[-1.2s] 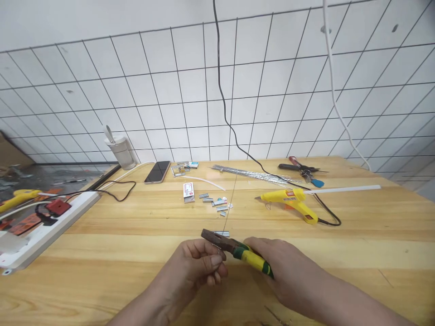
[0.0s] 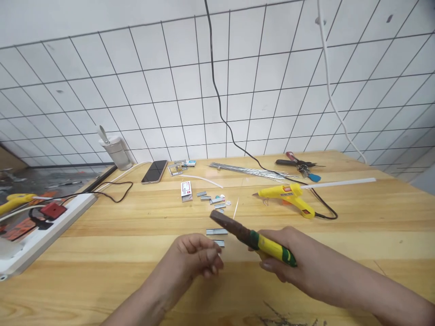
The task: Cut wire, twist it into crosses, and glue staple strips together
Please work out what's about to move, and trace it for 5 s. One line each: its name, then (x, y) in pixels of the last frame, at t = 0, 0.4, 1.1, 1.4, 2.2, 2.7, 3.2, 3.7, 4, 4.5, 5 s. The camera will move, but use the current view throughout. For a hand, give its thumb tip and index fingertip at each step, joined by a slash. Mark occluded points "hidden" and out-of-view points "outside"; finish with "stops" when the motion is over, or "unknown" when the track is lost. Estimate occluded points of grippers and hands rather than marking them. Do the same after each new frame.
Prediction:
yellow and green pliers: (256, 240) (246, 297) (245, 299) (241, 307) (243, 244) (251, 233) (260, 259) (258, 270) (257, 271) stops
bunch of thin metal wire pieces: (217, 256) (212, 255) (209, 264) (202, 243) (225, 269) (216, 260) (214, 258) (222, 273) stops
left hand: (220, 251)/(217, 256) (212, 250)/(211, 255) (213, 252)/(212, 255) (205, 234)/(203, 233) (231, 258)/(228, 267) (220, 253)/(220, 255) (220, 263)/(219, 266) (228, 278)/(228, 280) stops
right hand: (265, 262)/(271, 266) (268, 322)/(246, 307) outside/(238, 308) outside/(229, 295) (241, 285)/(228, 237) (249, 264)/(245, 257) (292, 288)/(257, 271) (292, 300)/(243, 258) (287, 299)/(241, 270) (284, 298)/(244, 276) (278, 294)/(243, 266)

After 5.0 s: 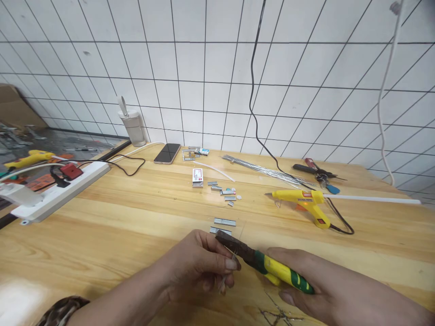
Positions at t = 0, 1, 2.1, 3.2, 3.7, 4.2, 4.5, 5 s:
yellow and green pliers: (264, 264) (262, 259) (252, 235) (260, 242) (255, 237) (270, 220) (260, 269) (250, 281)
bunch of thin metal wire pieces: (231, 262) (231, 257) (236, 234) hidden hidden (229, 247) (220, 226) (232, 235)
left hand: (239, 265)/(237, 269) (235, 262)/(235, 264) (244, 235)/(232, 240) unknown
right hand: (287, 292)/(251, 258) (277, 282)/(249, 249) (266, 261)/(250, 247) (261, 259)/(249, 235) (264, 260)/(251, 236) (277, 243)/(270, 242) (284, 286)/(249, 268) (282, 307)/(251, 295)

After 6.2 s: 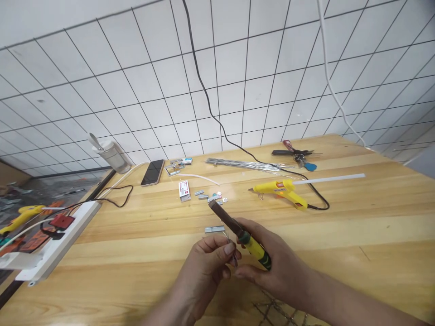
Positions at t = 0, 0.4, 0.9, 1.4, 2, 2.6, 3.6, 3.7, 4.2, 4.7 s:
yellow and green pliers: (245, 238) (245, 238) (245, 234) (247, 233) (258, 226) (251, 247) (251, 249) (250, 249) (245, 244) (239, 243)
bunch of thin metal wire pieces: (230, 248) (231, 251) (228, 247) (230, 248) (213, 238) (221, 251) (222, 253) (223, 253) (220, 250) (218, 245)
left hand: (236, 246)/(234, 253) (235, 246)/(234, 254) (234, 247)/(230, 252) (237, 250)/(233, 258) (219, 238)/(219, 235) (228, 253)/(228, 249) (228, 254)/(228, 252) (228, 256)/(229, 253) (226, 253)/(226, 251) (223, 244)/(224, 252)
right hand: (237, 267)/(231, 223) (237, 269)/(229, 225) (236, 277)/(230, 226) (236, 269)/(231, 222) (268, 246)/(255, 246) (271, 268)/(235, 231) (265, 267)/(244, 255) (263, 266)/(243, 252) (261, 260)/(245, 251) (255, 258)/(241, 254)

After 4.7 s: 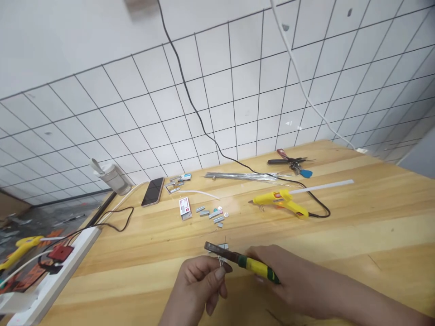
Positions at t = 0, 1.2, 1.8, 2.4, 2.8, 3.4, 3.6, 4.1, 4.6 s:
yellow and green pliers: (245, 263) (242, 268) (243, 263) (244, 268) (254, 236) (266, 223) (274, 241) (273, 246) (280, 249)
bunch of thin metal wire pieces: (222, 266) (213, 271) (221, 275) (218, 272) (211, 272) (203, 258) (196, 252) (206, 251) (219, 256)
left hand: (227, 265)/(229, 274) (219, 273)/(221, 285) (218, 284)/(223, 291) (224, 275)/(229, 294) (212, 274)/(219, 279) (205, 256)/(210, 259) (199, 250)/(205, 251) (211, 249)/(216, 251) (222, 253)/(226, 263)
right hand: (263, 279)/(248, 275) (261, 283)/(246, 277) (265, 287)/(246, 278) (261, 285)/(244, 281) (264, 253)/(263, 255) (277, 242)/(270, 236) (286, 256)/(270, 237) (282, 259)/(266, 241) (221, 273)/(231, 278)

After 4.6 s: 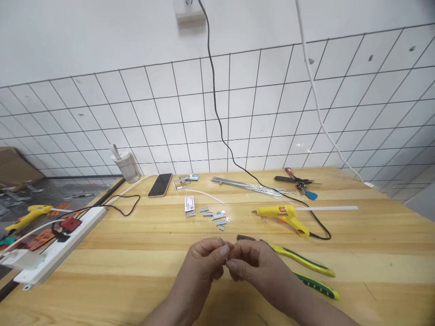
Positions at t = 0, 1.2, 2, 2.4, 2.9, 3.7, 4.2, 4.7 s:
bunch of thin metal wire pieces: (225, 251) (223, 257) (224, 261) stops
left hand: (229, 247)/(229, 259) (220, 249)/(225, 257) (220, 253)/(224, 254) (220, 249)/(223, 264) (219, 247)/(219, 265) (222, 257)/(220, 256) (223, 255)/(220, 259) (224, 256)/(221, 260)
right hand: (225, 266)/(233, 272) (233, 273)/(236, 285) (224, 270)/(232, 281) (225, 274)/(233, 283) (225, 271)/(237, 282) stops

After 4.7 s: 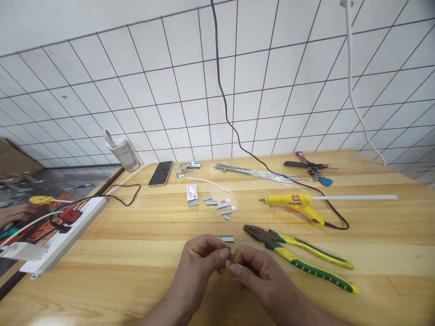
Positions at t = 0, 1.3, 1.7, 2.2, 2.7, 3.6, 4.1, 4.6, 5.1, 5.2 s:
bunch of thin metal wire pieces: (228, 259) (225, 257) (230, 264) (230, 263) (231, 260) (243, 269) (240, 262) (240, 275) (240, 271) (240, 270)
left hand: (231, 251)/(227, 255) (225, 241)/(224, 247) (230, 251)/(230, 250) (233, 251)/(236, 251) (235, 254)/(240, 259) (247, 277)/(250, 282) (245, 268)/(246, 277) (248, 274)/(251, 283) (245, 268)/(247, 282) (246, 268)/(248, 279)
right hand: (229, 265)/(243, 280) (234, 277)/(237, 279) (235, 274)/(239, 283) (233, 270)/(242, 277) (234, 270)/(240, 264) (241, 255)/(248, 262) (244, 241)/(236, 250) (239, 257)/(246, 263) (236, 258)/(243, 262) (236, 260)/(242, 262)

